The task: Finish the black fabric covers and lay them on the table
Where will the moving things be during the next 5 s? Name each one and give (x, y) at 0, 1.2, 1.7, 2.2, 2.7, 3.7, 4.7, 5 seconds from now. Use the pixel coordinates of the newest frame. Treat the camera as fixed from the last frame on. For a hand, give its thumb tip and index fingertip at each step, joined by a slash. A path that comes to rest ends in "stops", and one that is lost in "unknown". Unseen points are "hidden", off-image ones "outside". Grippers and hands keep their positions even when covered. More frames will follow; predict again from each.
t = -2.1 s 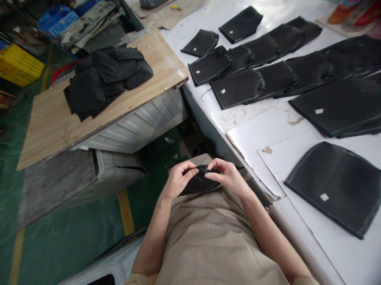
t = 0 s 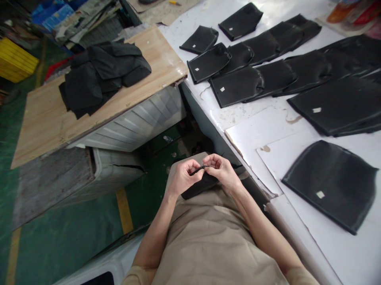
left hand: (202, 170)/(199, 174) (202, 172)/(200, 174) (204, 177)/(199, 175) (202, 179)/(192, 176) (203, 177)/(197, 175) (198, 163)/(196, 176) (195, 172)/(186, 177) (193, 172)/(186, 178)
right hand: (205, 170)/(205, 163) (204, 171)/(208, 172) (204, 171)/(210, 173) (208, 167)/(215, 170) (206, 170)/(208, 165) (205, 172)/(211, 173) (209, 166)/(214, 169) (212, 164)/(218, 169)

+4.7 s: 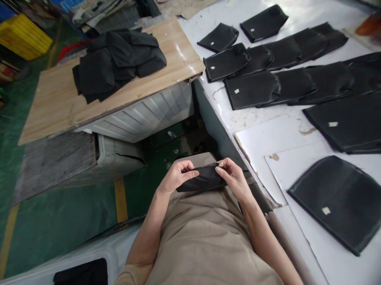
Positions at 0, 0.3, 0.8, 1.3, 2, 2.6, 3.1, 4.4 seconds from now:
left hand: (201, 172)/(191, 176) (199, 171)/(190, 176) (198, 171)/(191, 178) (207, 169)/(206, 174) (207, 171)/(199, 177) (199, 167)/(193, 175) (199, 169)/(193, 175) (204, 171)/(201, 174)
right hand: (215, 167)/(220, 171) (219, 165)/(224, 171) (220, 166)/(224, 171) (212, 166)/(217, 173) (210, 173)/(211, 175) (212, 174)/(218, 173) (206, 175)/(210, 171) (205, 172)/(211, 175)

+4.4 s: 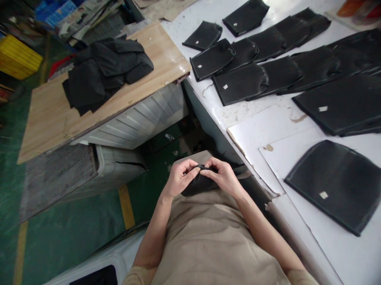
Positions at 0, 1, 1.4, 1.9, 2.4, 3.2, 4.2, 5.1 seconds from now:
black fabric cover: (199, 182) (193, 181) (198, 179) (196, 178) (207, 172) (206, 180) (202, 161) (85, 45)
left hand: (200, 169)/(197, 173) (182, 166)/(178, 176) (177, 164)/(176, 173) (171, 161)/(171, 170) (180, 162)/(182, 170) (195, 163)/(190, 172) (172, 166)/(179, 161) outside/(57, 33)
right hand: (201, 170)/(207, 172) (209, 177)/(218, 178) (213, 171)/(223, 176) (224, 163)/(225, 172) (232, 151)/(235, 165) (225, 154)/(235, 170) (233, 146)/(223, 159) (219, 176)/(222, 184)

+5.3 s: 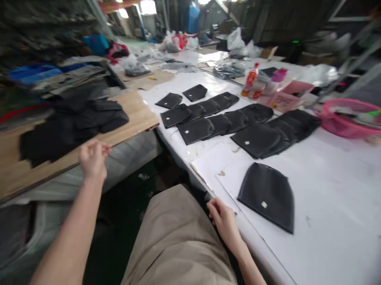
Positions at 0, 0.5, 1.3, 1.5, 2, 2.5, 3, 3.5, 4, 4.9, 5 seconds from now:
black fabric cover: (268, 196) (271, 193) (200, 204) (183, 198) (175, 212) (178, 201) (184, 196) (174, 214) (170, 210) stops
left hand: (106, 139)/(107, 143) (207, 203)/(207, 205) (183, 199)/(184, 193) (165, 193)/(164, 187) (159, 202)/(160, 194) (162, 200)/(163, 186) (162, 212)/(167, 208) (146, 193)/(141, 188) (149, 194)/(152, 195) (145, 196)/(147, 208) (145, 196)/(146, 209)
right hand: (209, 204)/(209, 211) (251, 203)/(247, 204) (217, 190)/(220, 191) (204, 199)/(208, 196) (196, 203)/(198, 197) (189, 204)/(191, 203) (204, 192)/(206, 194) (188, 194)/(187, 189) (198, 187)/(192, 187) (187, 194)/(192, 197) (188, 193)/(194, 196)

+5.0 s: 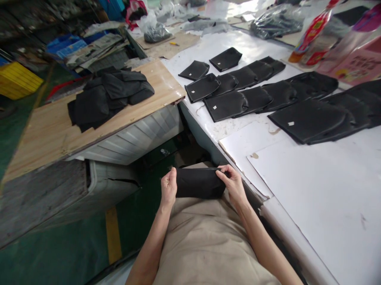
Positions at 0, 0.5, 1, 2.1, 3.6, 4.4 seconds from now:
black fabric cover: (199, 183) (200, 184) (200, 185) (207, 191) (211, 189) (214, 192)
left hand: (174, 169)/(175, 180) (174, 169)/(175, 182) (174, 169)/(174, 182) (210, 177)/(202, 182) (213, 175)/(210, 178) (216, 179)/(212, 181)
right hand: (217, 171)/(222, 175) (220, 170)/(224, 174) (220, 169)/(224, 174) (212, 179)/(218, 179) (216, 176)/(217, 175) (218, 177)/(217, 171)

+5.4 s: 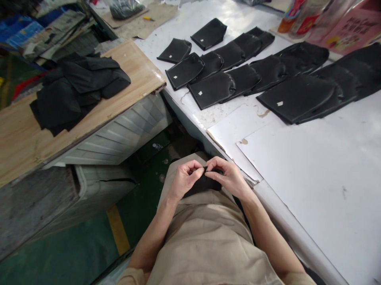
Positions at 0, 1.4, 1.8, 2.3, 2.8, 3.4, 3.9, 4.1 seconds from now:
black fabric cover: (204, 183) (202, 184) (202, 184) (190, 177) (190, 177) (191, 177) (191, 178) (191, 175)
left hand: (203, 168)/(202, 174) (201, 171)/(196, 179) (203, 171)/(198, 178) (172, 161)/(173, 170) (170, 162)/(169, 171) (168, 163)/(167, 173) (167, 165)/(169, 171) (177, 170)/(181, 166)
right hand: (206, 172)/(208, 173) (204, 173)/(208, 175) (203, 170)/(207, 175) (208, 172)/(212, 174) (207, 167)/(210, 172) (207, 165)/(214, 173) (206, 165)/(213, 173) (200, 165)/(210, 173)

